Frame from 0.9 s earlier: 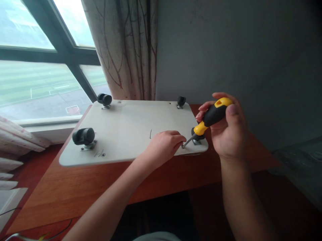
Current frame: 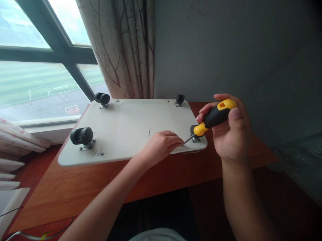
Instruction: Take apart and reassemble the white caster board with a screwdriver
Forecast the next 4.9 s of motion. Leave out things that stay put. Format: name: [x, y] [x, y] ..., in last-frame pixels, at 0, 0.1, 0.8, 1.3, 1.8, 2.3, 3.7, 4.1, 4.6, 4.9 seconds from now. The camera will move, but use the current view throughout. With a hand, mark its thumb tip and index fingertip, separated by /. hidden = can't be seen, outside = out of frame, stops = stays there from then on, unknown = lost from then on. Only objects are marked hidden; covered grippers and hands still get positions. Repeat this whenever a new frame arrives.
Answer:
yellow and black screwdriver: [210, 121] [209, 121] [207, 122] [207, 122] [209, 121] [209, 121] [219, 125] stops
dark metal screw: hidden hidden [174, 135] [180, 142] [179, 143] [180, 143] [180, 144] [175, 138] [172, 137] [175, 139]
left hand: [181, 143]/[185, 146] [179, 142]/[183, 144] [174, 136]/[182, 128] [177, 143]/[179, 142] [177, 143]/[179, 142] [177, 142]/[180, 144] [178, 142]/[179, 145] [174, 139]/[178, 139] [172, 139]/[179, 137] [175, 141]/[180, 139]
right hand: [238, 108]/[217, 100] [236, 108]/[215, 102] [220, 113]/[214, 105] [217, 115]/[213, 106] [219, 114]/[214, 104] [218, 113]/[214, 104] [224, 117]/[231, 105] [225, 120]/[230, 104] [226, 118]/[229, 105] [224, 119]/[227, 101]

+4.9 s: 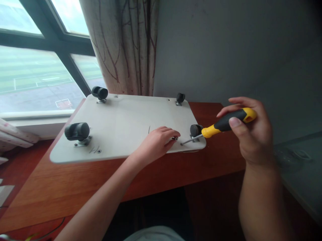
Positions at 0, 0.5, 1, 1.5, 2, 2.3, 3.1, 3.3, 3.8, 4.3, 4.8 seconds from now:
left hand: [175, 140]/[180, 138] [177, 141]/[180, 139] [173, 139]/[179, 136] [176, 141]/[177, 140] [177, 138]/[182, 138] [180, 137]/[184, 139] [182, 140]/[187, 142] stops
right hand: [227, 119]/[232, 102] [230, 120]/[237, 94] [229, 120]/[241, 91] [229, 116]/[233, 95] [225, 115]/[230, 95] [226, 117]/[232, 95] [224, 127]/[223, 109] [222, 125]/[223, 109] [228, 126]/[224, 109] [231, 129]/[226, 111] [227, 134]/[226, 115]

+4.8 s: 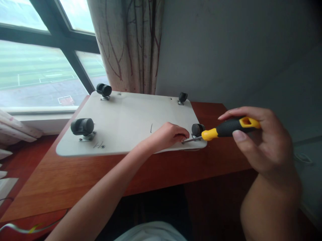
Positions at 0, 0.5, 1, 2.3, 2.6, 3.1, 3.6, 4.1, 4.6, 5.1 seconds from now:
left hand: [183, 139]/[189, 141] [182, 138]/[188, 140] [185, 140]/[189, 140] [186, 137]/[189, 139] [185, 138]/[189, 141] [184, 136]/[188, 138] [184, 134]/[183, 135] [148, 166]/[151, 163] [149, 164]/[151, 160] [186, 155]/[183, 140]
right hand: [229, 133]/[229, 114] [231, 126]/[233, 112] [236, 127]/[235, 111] [231, 128]/[232, 106] [231, 129]/[233, 106] [228, 124]/[230, 103] [228, 119]/[230, 102] [227, 119]/[231, 102] [227, 120]/[230, 103] [228, 124]/[227, 102]

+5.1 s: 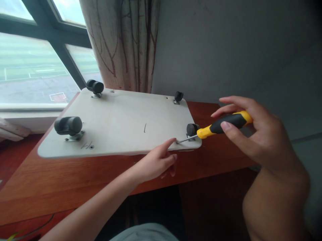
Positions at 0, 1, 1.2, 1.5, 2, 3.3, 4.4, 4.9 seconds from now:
yellow and black screwdriver: [216, 128] [216, 126] [215, 125] [216, 124] [218, 128] [222, 128] [237, 135] [232, 150]
left hand: [179, 156]/[177, 140] [180, 150]/[180, 143] [178, 148]/[179, 142] [176, 148]/[179, 141] [174, 150]/[178, 142] [178, 147]/[181, 145] [176, 142]/[176, 143] [178, 143]/[175, 142]
right hand: [222, 125]/[221, 102] [221, 120]/[218, 95] [218, 119]/[221, 94] [221, 124]/[225, 95] [224, 123]/[225, 100] [228, 130]/[229, 105] [247, 135]/[253, 111] [243, 149]/[247, 133]

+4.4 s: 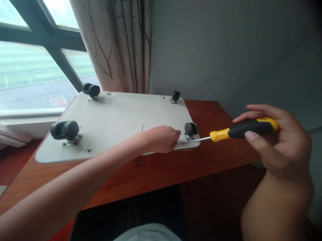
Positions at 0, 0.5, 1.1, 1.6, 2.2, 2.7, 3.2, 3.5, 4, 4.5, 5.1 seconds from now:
yellow and black screwdriver: [233, 133] [230, 148] [215, 155] [194, 160] [185, 163] [185, 163] [191, 162] [178, 176] [111, 177] outside outside
dark metal screw: [177, 143] [178, 142] [179, 142] [139, 171] [135, 168] stops
left hand: [174, 142]/[175, 143] [176, 142]/[174, 142] [181, 134]/[168, 140] [134, 179]/[134, 181] [129, 171]/[130, 168] [129, 171]/[130, 167] [123, 173]/[125, 166] [127, 175]/[131, 167] [115, 185]/[117, 167] outside [24, 141]/[2, 122]
right hand: [242, 132]/[248, 108] [241, 147]/[244, 130] [225, 151]/[224, 136] [205, 154]/[203, 144] [196, 156]/[195, 150] [196, 156]/[195, 150] [202, 154]/[202, 148] [190, 165]/[187, 159] [164, 169]/[161, 158] [167, 166]/[163, 163] [166, 167]/[162, 164]

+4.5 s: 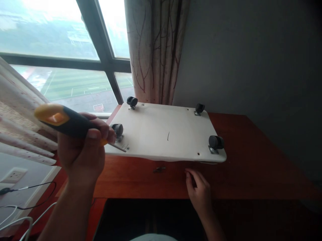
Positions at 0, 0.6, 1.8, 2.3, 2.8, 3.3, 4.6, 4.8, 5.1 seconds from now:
yellow and black screwdriver: [83, 127] [94, 128] [96, 128] [104, 120] [102, 121] [105, 120] [109, 117] [111, 116] [115, 118]
left hand: [103, 134]/[93, 119] [114, 133]/[103, 121] [116, 134]/[109, 121] [105, 125]/[109, 109] [101, 112]/[99, 98] [94, 118]/[95, 110] [106, 93]/[104, 103] [90, 93]/[107, 98] [102, 95]/[117, 99]
right hand: [189, 175]/[184, 171] [188, 176]/[183, 171] [187, 175]/[183, 172] [187, 175]/[183, 172] [187, 175]/[183, 172] [188, 175]/[183, 172] [177, 171]/[178, 155] [174, 168]/[176, 152] [174, 169]/[176, 152]

